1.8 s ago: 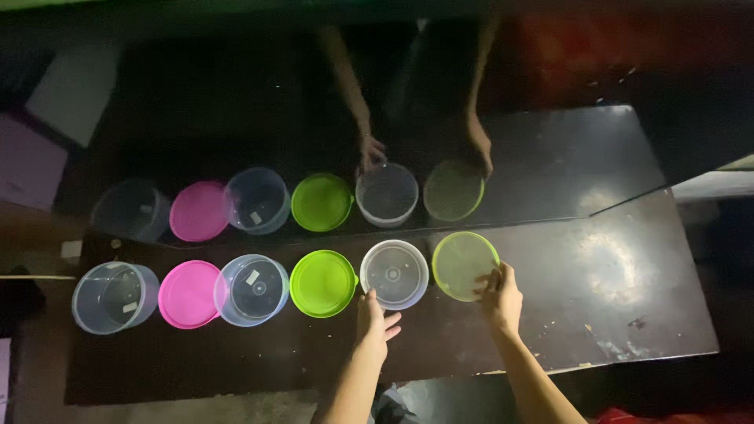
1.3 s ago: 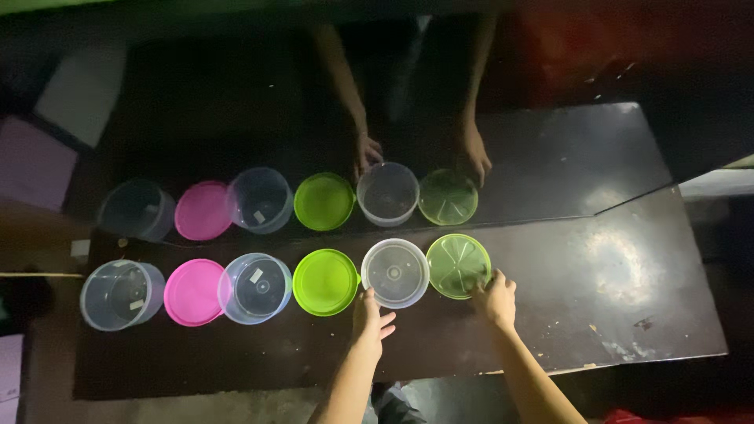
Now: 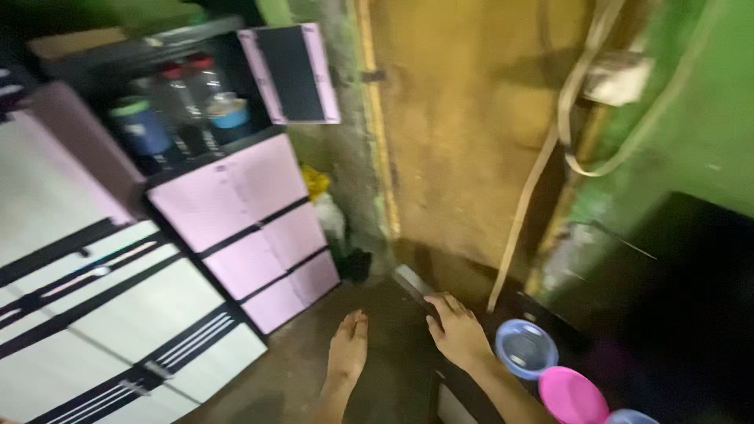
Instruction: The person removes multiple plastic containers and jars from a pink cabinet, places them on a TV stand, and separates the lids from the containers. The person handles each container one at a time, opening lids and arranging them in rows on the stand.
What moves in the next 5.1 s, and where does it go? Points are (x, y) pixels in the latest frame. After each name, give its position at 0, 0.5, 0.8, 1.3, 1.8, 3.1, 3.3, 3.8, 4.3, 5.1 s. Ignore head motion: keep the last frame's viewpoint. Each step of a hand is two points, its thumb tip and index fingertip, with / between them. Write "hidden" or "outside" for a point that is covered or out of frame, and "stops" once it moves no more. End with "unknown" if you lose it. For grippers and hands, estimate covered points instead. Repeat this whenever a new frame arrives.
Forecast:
tall blue canister: (145, 133) (145, 133) (145, 133) (145, 133) (145, 133) (125, 108) (133, 111) (166, 117) (190, 170) (261, 329)
green ribbed lid: (131, 107) (131, 107) (131, 107) (131, 107) (131, 107) (109, 83) (117, 85) (142, 86) (168, 148) (230, 313)
left hand: (361, 316)/(357, 312) (258, 274)/(247, 273) (236, 224)/(225, 227) (208, 179)/(196, 183) (167, 137)/(156, 138) (134, 113)/(110, 114) (142, 111)/(117, 115) (172, 105)/(133, 104) (202, 155)/(162, 165) (257, 266)/(259, 317)
right hand: (429, 317)/(428, 296) (304, 240)/(302, 223) (275, 193)/(274, 179) (239, 147)/(238, 133) (192, 122)/(195, 109) (130, 118)/(141, 105) (137, 122)/(135, 104) (171, 123)/(168, 100) (199, 172)/(181, 147) (270, 314)/(203, 330)

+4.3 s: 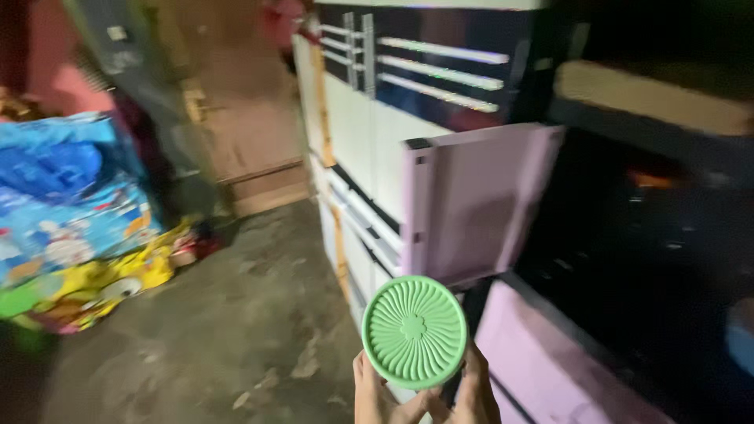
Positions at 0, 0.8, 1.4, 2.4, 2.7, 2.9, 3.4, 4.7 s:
tall blue canister: (415, 368) outside outside hidden hidden hidden hidden hidden
green ribbed lid: (413, 331) outside hidden hidden hidden hidden hidden hidden
left hand: (439, 387)/(388, 332) outside unknown
right hand: (425, 383)/(461, 336) outside outside unknown

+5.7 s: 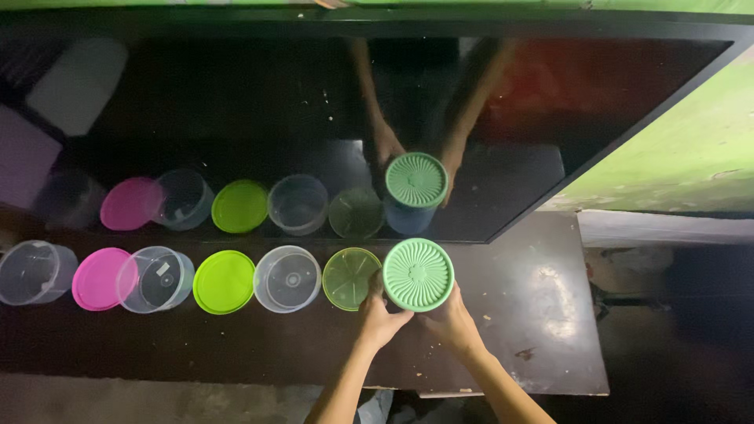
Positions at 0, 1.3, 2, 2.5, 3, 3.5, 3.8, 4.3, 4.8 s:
green ribbed lid: (417, 273) (416, 263) (417, 264) (414, 263) (416, 261) (412, 259) (414, 255) (416, 257) (409, 256)
left hand: (414, 309)/(387, 267) (437, 303)/(391, 255) (440, 302)/(392, 253) (437, 300)/(391, 252) (431, 293)/(390, 247) stops
right hand: (418, 317)/(446, 269) (383, 286)/(417, 232) (405, 301)/(409, 237) (380, 296)/(403, 232) (410, 305)/(385, 246) (410, 302)/(389, 243) (377, 282)/(408, 227) (387, 284)/(391, 240) (383, 286)/(394, 230)

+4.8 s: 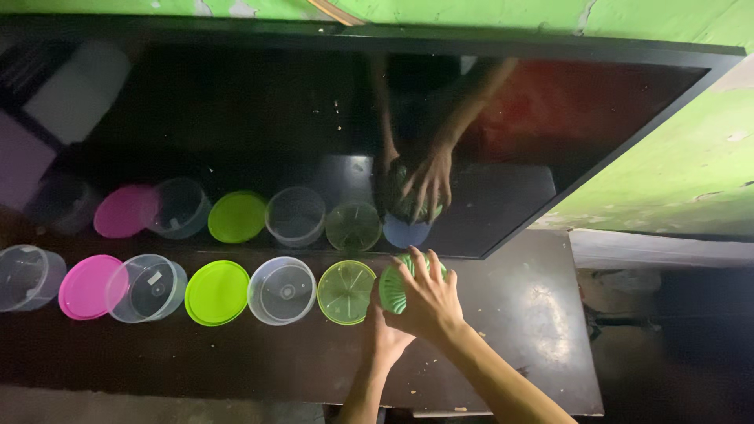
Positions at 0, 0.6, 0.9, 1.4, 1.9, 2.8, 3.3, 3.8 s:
green ribbed lid: (413, 284) (468, 284) (497, 297) (472, 299) (453, 294) stops
left hand: (431, 319)/(385, 273) (427, 322)/(390, 281) (422, 322)/(376, 276) (421, 322)/(378, 274) (421, 326)/(376, 280) (421, 334)/(360, 281) (292, 317)/(250, 293) (90, 414)/(33, 400)
right hand: (384, 315)/(396, 255) (470, 286)/(467, 244) (548, 286)/(498, 277) (501, 288)/(489, 283) (471, 286)/(478, 285) (479, 305)/(499, 287) (402, 289)/(422, 244) (156, 373)/(148, 321)

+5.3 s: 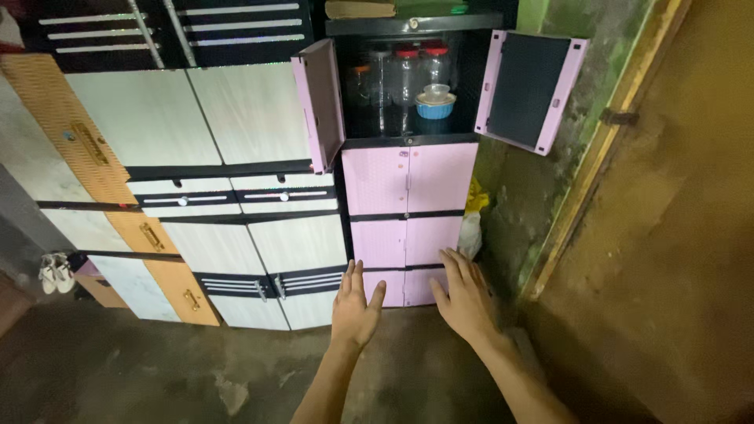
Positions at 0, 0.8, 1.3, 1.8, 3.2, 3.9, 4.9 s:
blue bowl with tan lid: (435, 106) (435, 106) (435, 106) (435, 106) (431, 102) (450, 141) (613, 372)
small clear lidded container: (436, 91) (436, 91) (436, 91) (436, 91) (433, 88) (458, 129) (638, 374)
left hand: (383, 283)/(356, 261) (377, 153)/(366, 144) (395, 118)/(389, 113) (405, 99)/(399, 99) (406, 82)/(411, 90) (427, 118)/(437, 126) (585, 307)/(597, 325)
right hand: (434, 278)/(445, 248) (414, 156)/(424, 137) (425, 123)/(436, 112) (438, 107)/(449, 101) (449, 97)/(454, 100) (465, 141)/(473, 144) outside

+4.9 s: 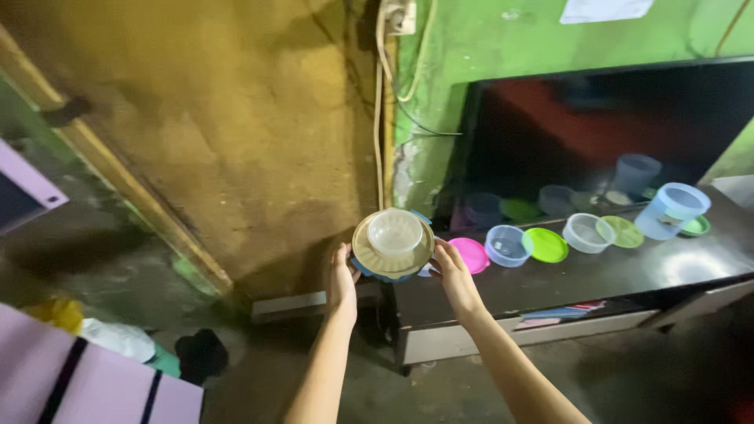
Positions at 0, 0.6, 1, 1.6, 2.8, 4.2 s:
blue bowl with tan lid: (392, 249) (446, 258) (445, 268) (440, 276) (437, 263) (437, 263)
small clear lidded container: (395, 233) (453, 246) (452, 261) (444, 270) (452, 254) (527, 248)
left hand: (340, 247)/(352, 243) (416, 265)/(414, 260) (419, 274)/(417, 271) (416, 286)/(412, 282) (438, 262)/(436, 260) (510, 267)/(505, 264)
right hand: (441, 248)/(432, 239) (486, 257)/(475, 255) (479, 270)/(471, 270) (469, 275)/(465, 277) (446, 275)/(465, 243) (518, 272)/(528, 242)

